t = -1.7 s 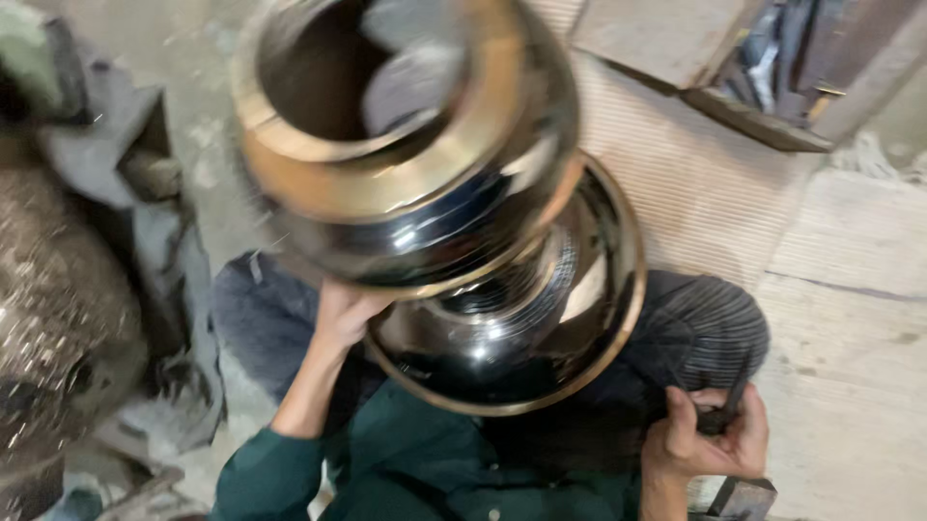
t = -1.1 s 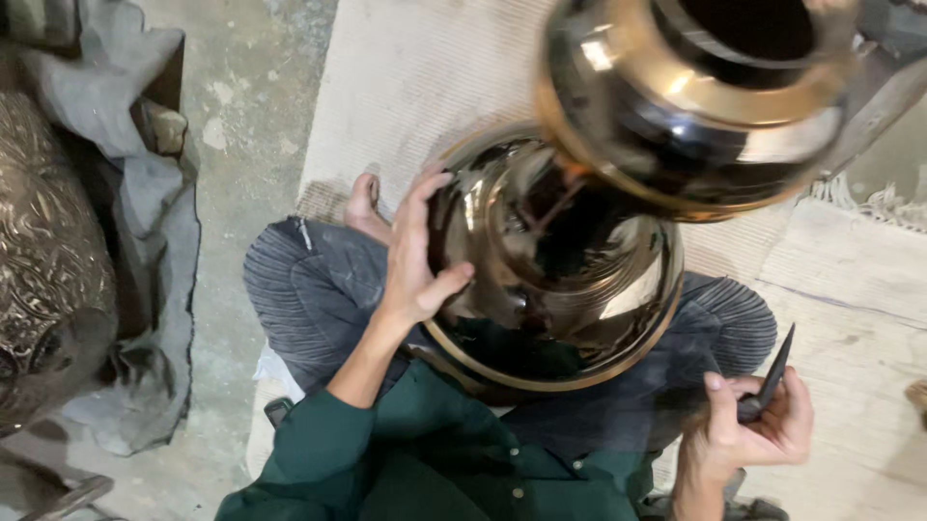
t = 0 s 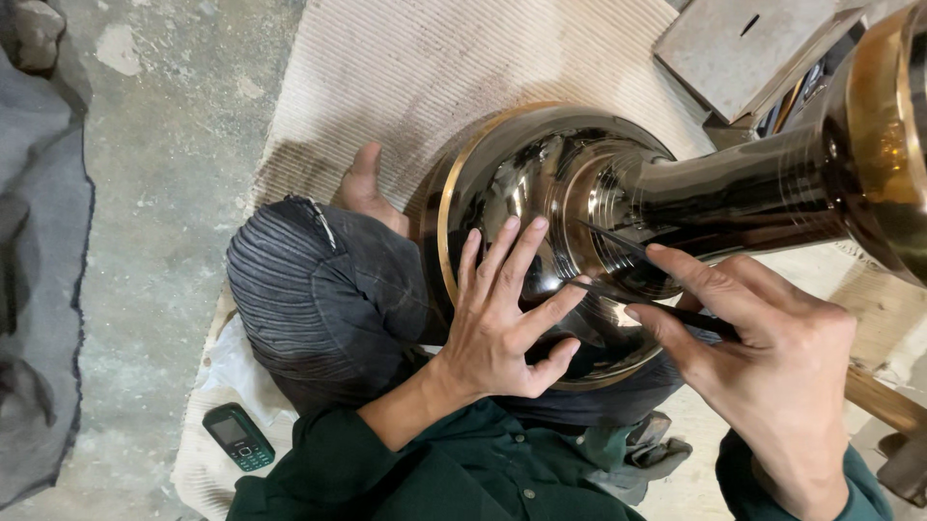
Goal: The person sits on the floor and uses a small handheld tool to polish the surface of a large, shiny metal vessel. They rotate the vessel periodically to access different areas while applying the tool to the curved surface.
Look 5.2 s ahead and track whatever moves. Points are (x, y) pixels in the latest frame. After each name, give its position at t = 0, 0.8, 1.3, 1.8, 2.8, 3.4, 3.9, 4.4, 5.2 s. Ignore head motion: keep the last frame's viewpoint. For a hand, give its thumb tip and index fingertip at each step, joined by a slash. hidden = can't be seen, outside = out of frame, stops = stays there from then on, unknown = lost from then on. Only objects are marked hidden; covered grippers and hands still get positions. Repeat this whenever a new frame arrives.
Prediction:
large shiny black and brass vase: (652, 210) (655, 206) (659, 205) (636, 202) (630, 211) (628, 211) (626, 212) (626, 208) (718, 249)
dark metal divider compass: (659, 285) (646, 279) (621, 257) (606, 239) (599, 239) (599, 241) (599, 239) (596, 237) (772, 413)
right hand: (642, 313)/(661, 243) (639, 314)/(649, 239) (626, 306)/(619, 221) (622, 273)/(618, 191) (610, 266)/(598, 190) (614, 268)/(609, 199) (613, 269)/(614, 204) (612, 265)/(607, 201) (714, 426)/(784, 372)

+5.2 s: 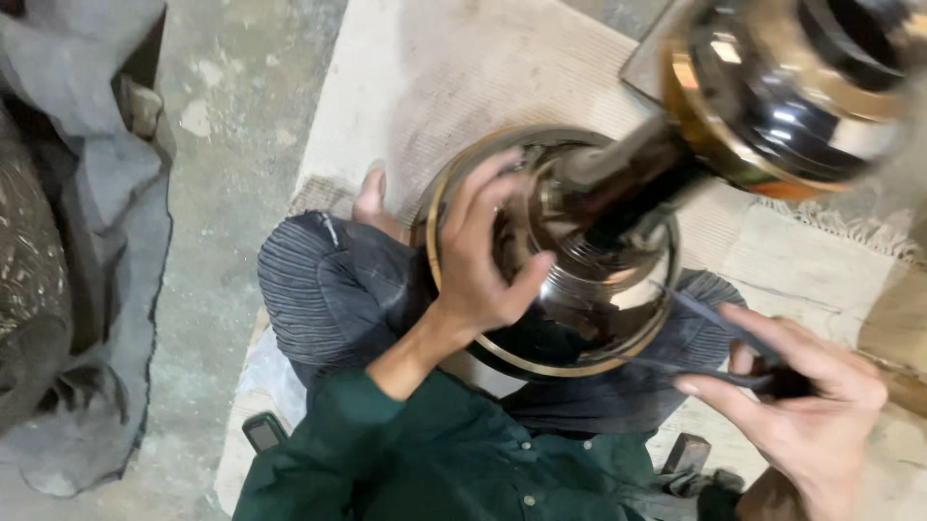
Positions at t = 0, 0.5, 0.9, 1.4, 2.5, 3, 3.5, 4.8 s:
large shiny black and brass vase: (608, 195) (589, 212) (582, 214) (577, 196) (562, 189) stops
dark metal divider compass: (731, 355) (701, 351) (724, 374) (702, 362) (658, 369) (611, 262) (589, 214) (596, 207)
left hand: (546, 251)/(520, 193) (696, 168)/(665, 110) (607, 171)/(624, 136) (657, 179)/(645, 105) (623, 380)/(629, 355) (596, 290)/(599, 279) (573, 262)/(570, 241) (571, 261)/(572, 236)
right hand: (684, 379)/(729, 310) (669, 380)/(701, 335) (687, 395)/(726, 349) (660, 384)/(700, 338) (624, 403)/(652, 345) (611, 311)/(617, 292) (606, 275)/(608, 253) (611, 264)/(612, 245)

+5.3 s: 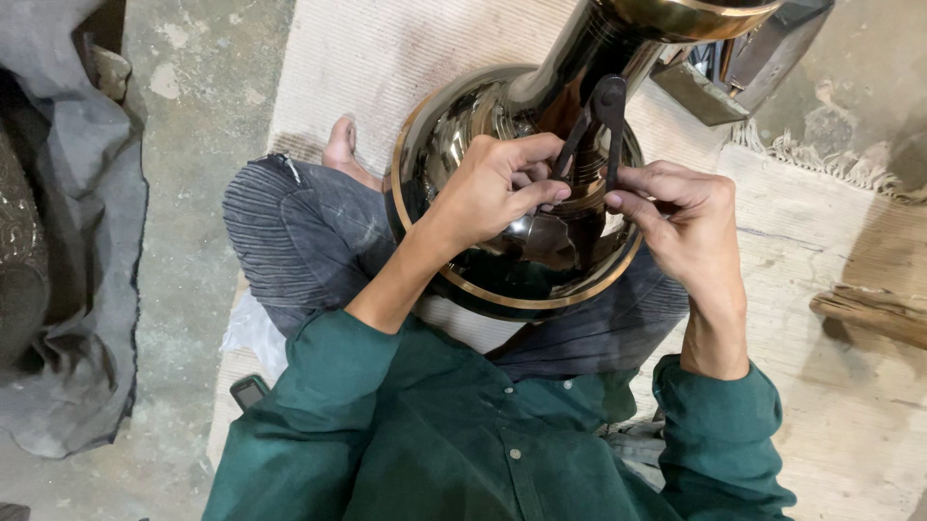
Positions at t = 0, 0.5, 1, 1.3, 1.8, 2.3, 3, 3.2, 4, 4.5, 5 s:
large shiny black and brass vase: (558, 119) (558, 119) (558, 119) (558, 119) (558, 119) (560, 128) (580, 112) (568, 115) stops
dark metal divider compass: (597, 133) (606, 145) (610, 149) (610, 149) (609, 155) (536, 120) (576, 143) (591, 136) (596, 130) (601, 124) (624, 152)
left hand: (567, 191)/(570, 166) (571, 198)/(567, 170) (575, 199)/(571, 171) (573, 200)/(566, 174) (571, 201)/(569, 174) (536, 186)/(535, 174) (558, 190)/(554, 185) (571, 193)/(563, 187) (576, 186)/(574, 176) (579, 186)/(582, 169) (590, 197)/(584, 171)
right hand: (612, 198)/(612, 176) (608, 197)/(612, 176) (606, 200)/(612, 186) (603, 201)/(614, 185) (604, 201)/(610, 191) (580, 137)/(621, 24) (597, 118)/(640, 44) (624, 159)/(628, 139) (611, 179)/(616, 159) (618, 175)/(623, 162) (623, 199)/(626, 171)

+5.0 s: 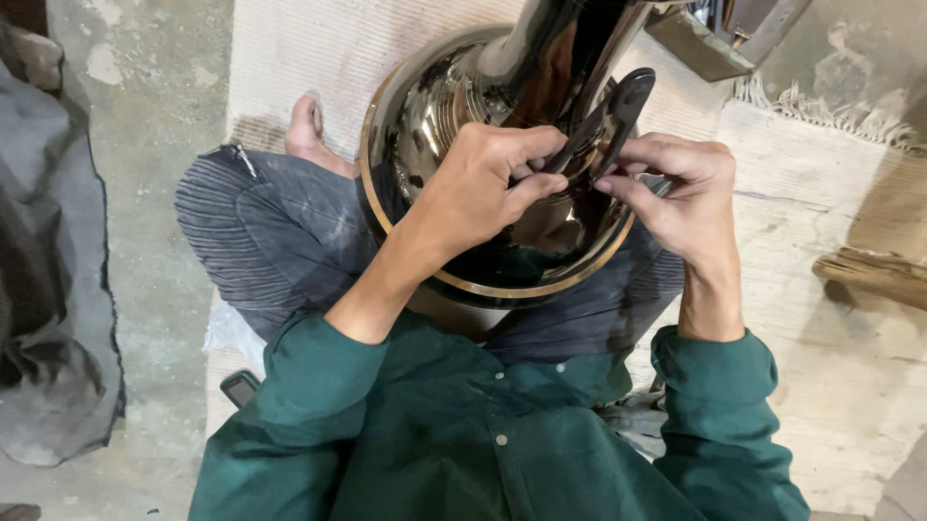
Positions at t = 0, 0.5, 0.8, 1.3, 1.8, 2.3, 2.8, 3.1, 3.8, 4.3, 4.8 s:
dark metal divider compass: (605, 127) (609, 127) (608, 127) (605, 128) (490, 98) (489, 122) (576, 103) (582, 104) (588, 103) (597, 112) (606, 119)
left hand: (568, 183)/(561, 153) (571, 183)/(565, 155) (570, 181)/(566, 154) (568, 184)/(554, 159) (496, 172)/(495, 169) (484, 190)/(487, 179) (561, 168)/(554, 166) (564, 167)/(559, 163) (567, 168)/(567, 160) (567, 173)/(569, 155) (578, 179)/(575, 158)
right hand: (606, 179)/(609, 148) (604, 177)/(602, 149) (601, 177)/(601, 151) (597, 175)/(596, 152) (604, 117)/outside (506, 57)/outside (610, 157)/(611, 137) (603, 168)/(608, 150) (603, 170)/(607, 155) stops

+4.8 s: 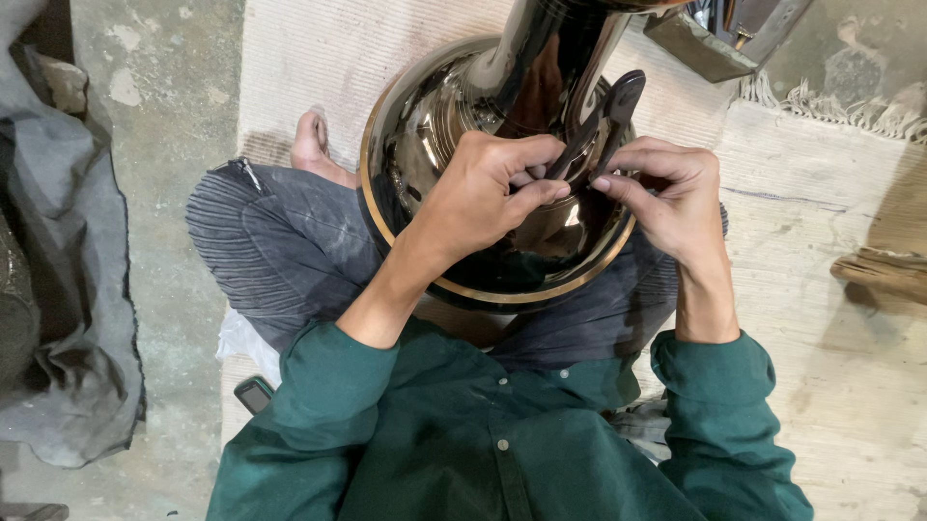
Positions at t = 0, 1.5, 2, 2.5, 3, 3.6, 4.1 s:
dark metal divider compass: (600, 127) (473, 125) (492, 116) (554, 103) (514, 178) (537, 315) (527, 366)
left hand: (571, 187)/(568, 167) (483, 190)/(482, 186) (497, 184)/(496, 177) (544, 170)/(544, 162) (510, 252)/(508, 246) (539, 349)/(536, 362) (539, 402)/(533, 397)
right hand: (600, 181)/(602, 168) (538, 112)/outside (534, 83)/outside (621, 173)/(620, 157) (606, 231)/(605, 202) (555, 343)/(544, 358) (545, 391)/(511, 383)

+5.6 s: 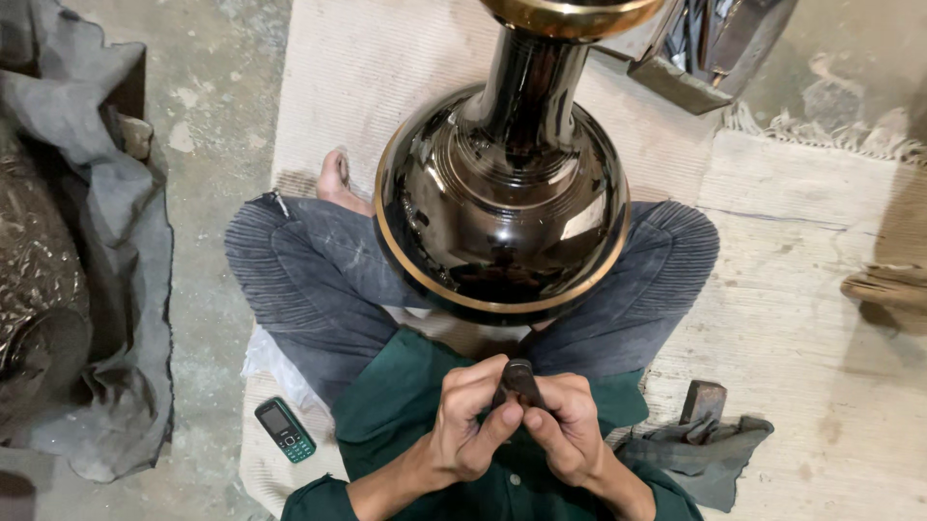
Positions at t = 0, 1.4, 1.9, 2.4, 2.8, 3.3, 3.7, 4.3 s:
large shiny black and brass vase: (519, 142) (519, 142) (519, 142) (513, 139) (526, 182) (525, 137) (521, 162) (510, 155)
dark metal divider compass: (519, 388) (545, 364) (612, 355) (619, 336) (637, 360) (621, 345) (636, 351) (646, 351)
left hand: (521, 408)/(513, 410) (554, 376)/(535, 386) (597, 418)/(573, 350) (617, 32)/outside (545, 125)/(553, 95) (610, 74)/outside (558, 101)/(578, 52) (565, 108)/(570, 41)
right hand: (530, 413)/(520, 416) (596, 386)/(559, 380) (632, 375)/(603, 356) (643, 378)/(629, 367) (674, 404)/(656, 390) (662, 392)/(650, 383) (683, 399)/(664, 385) (694, 356)/(659, 376)

